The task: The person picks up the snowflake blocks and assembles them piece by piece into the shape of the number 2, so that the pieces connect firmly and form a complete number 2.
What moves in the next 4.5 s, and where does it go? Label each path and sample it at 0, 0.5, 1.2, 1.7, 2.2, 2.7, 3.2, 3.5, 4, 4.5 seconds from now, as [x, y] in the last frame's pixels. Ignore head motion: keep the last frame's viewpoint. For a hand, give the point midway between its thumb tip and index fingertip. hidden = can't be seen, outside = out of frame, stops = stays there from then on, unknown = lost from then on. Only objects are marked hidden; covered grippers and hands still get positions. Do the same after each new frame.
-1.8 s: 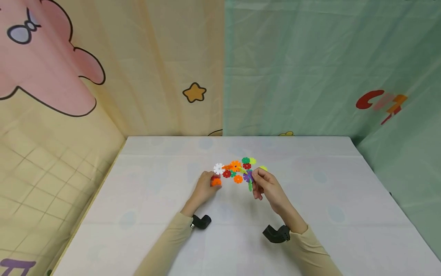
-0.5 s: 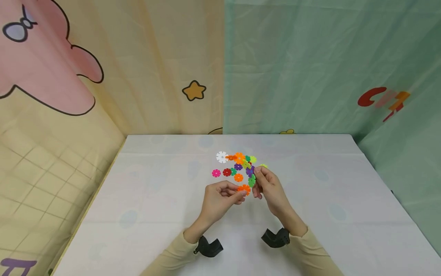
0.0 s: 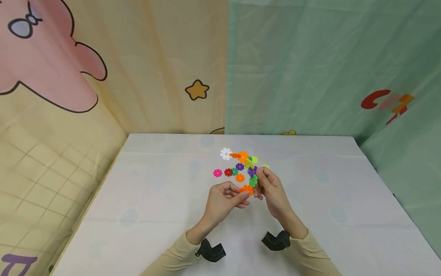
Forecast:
orange snowflake block: [247, 190] [246, 190] [243, 189] [248, 191] [250, 191] [250, 193] [243, 186] [239, 186] stops

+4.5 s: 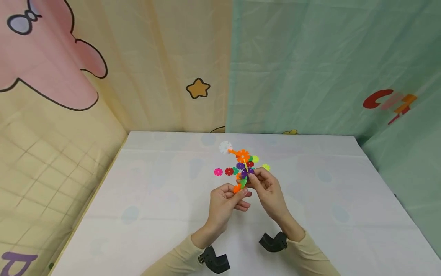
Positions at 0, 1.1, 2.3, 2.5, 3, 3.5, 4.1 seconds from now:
multicolored snowflake block chain: [246, 166] [244, 158] stops
orange snowflake block: [238, 188] [243, 183] [253, 174] [253, 174] [252, 174] [251, 174] [248, 175]
pink snowflake block: [218, 172] [218, 172] [218, 172] [219, 172] [216, 175] [221, 179] [244, 184]
left hand: [244, 193] [241, 188] [216, 173] [216, 171] [217, 175] [220, 181] [239, 188]

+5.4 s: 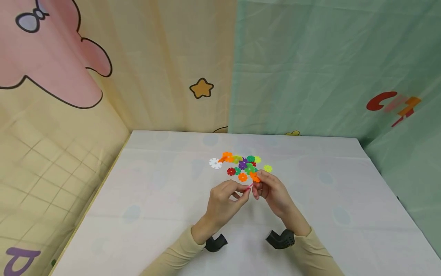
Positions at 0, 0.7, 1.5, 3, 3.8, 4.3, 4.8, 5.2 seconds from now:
multicolored snowflake block chain: [240, 161] [241, 158] [243, 161] [248, 159] [244, 156] [253, 150] [261, 148] [263, 147]
orange snowflake block: [255, 177] [255, 177] [250, 179] [251, 178] [250, 175] [258, 169] [266, 165] [268, 164]
pink snowflake block: [250, 186] [248, 186] [247, 186] [243, 183] [244, 184] [252, 177] [260, 173] [263, 172]
left hand: [246, 193] [246, 191] [246, 192] [242, 187] [245, 187] [240, 182] [233, 169] [231, 173]
right hand: [256, 179] [255, 177] [253, 184] [240, 184] [245, 182] [254, 174] [263, 170] [265, 169]

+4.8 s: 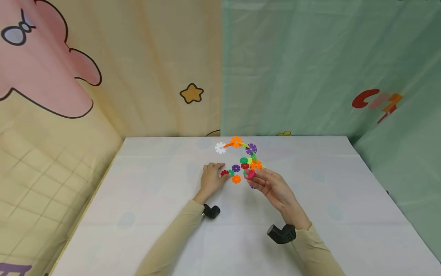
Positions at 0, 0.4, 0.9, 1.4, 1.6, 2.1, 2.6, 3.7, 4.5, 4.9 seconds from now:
multicolored snowflake block chain: [251, 149] [252, 148] [250, 148] [249, 149] [249, 149] [245, 153] [244, 153] [248, 152] [244, 153] [237, 154]
orange snowflake block: [256, 166] [258, 164] [257, 164] [256, 166] [255, 166] [252, 169] [251, 170] [250, 171] [249, 170] [244, 168]
pink snowflake block: [251, 174] [253, 173] [253, 173] [252, 175] [252, 175] [251, 177] [250, 178] [246, 179] [245, 179] [242, 177]
red snowflake block: [225, 173] [220, 174] [229, 178] [240, 186] [240, 187] [242, 187] [243, 188] [241, 186] stops
left hand: [226, 172] [224, 176] [228, 178] [238, 187] [238, 187] [239, 188] [240, 189] [239, 186] stops
right hand: [253, 171] [255, 169] [256, 168] [254, 169] [254, 170] [252, 173] [251, 174] [248, 175] [246, 176] [243, 177]

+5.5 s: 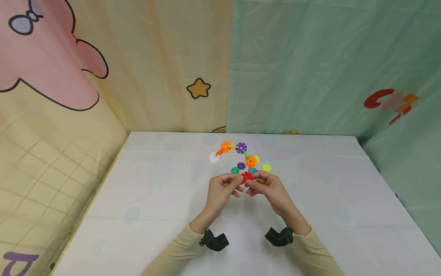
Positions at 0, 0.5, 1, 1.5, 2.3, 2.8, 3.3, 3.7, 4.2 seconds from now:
multicolored snowflake block chain: [241, 148] [245, 145] [251, 141] [248, 142] [244, 145] [240, 137] [236, 132] [236, 135] [235, 137]
orange snowflake block: [251, 161] [258, 156] [264, 153] [262, 153] [257, 155] [253, 148] [249, 142] [250, 146] [249, 148]
pink snowflake block: [249, 170] [258, 164] [265, 162] [263, 163] [257, 164] [254, 156] [250, 151] [250, 155] [249, 157]
red snowflake block: [247, 177] [257, 173] [264, 171] [263, 171] [257, 172] [253, 165] [250, 160] [250, 164] [249, 167]
green snowflake block: [235, 170] [235, 170] [235, 171] [230, 175] [243, 176] [240, 169] [235, 160] [237, 166] [240, 169]
left hand: [241, 179] [231, 171] [236, 171] [228, 174] [239, 178] [236, 173] [231, 169] [233, 174] [235, 177]
right hand: [247, 183] [258, 174] [266, 171] [265, 172] [259, 174] [255, 166] [251, 162] [252, 166] [251, 169]

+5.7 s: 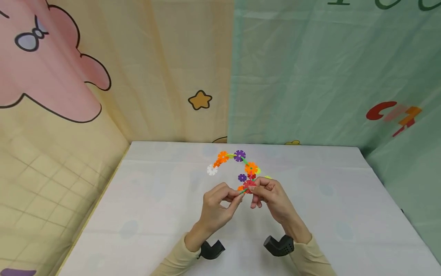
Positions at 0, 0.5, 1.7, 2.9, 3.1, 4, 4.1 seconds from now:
multicolored snowflake block chain: [239, 156] [240, 152] [248, 145] [248, 145] [245, 149] stops
orange snowflake block: [251, 169] [252, 164] [261, 156] [260, 157] [257, 161] [258, 164] [258, 164]
pink snowflake block: [251, 178] [252, 173] [262, 165] [260, 166] [255, 169] [255, 172] [255, 173]
red snowflake block: [249, 186] [251, 180] [261, 173] [258, 174] [253, 178] stops
green snowflake block: [243, 192] [246, 186] [257, 180] [251, 179] [246, 182] stops
left hand: [240, 199] [242, 193] [242, 191] [244, 183] stops
right hand: [251, 192] [253, 186] [263, 177] [259, 177] [254, 180] stops

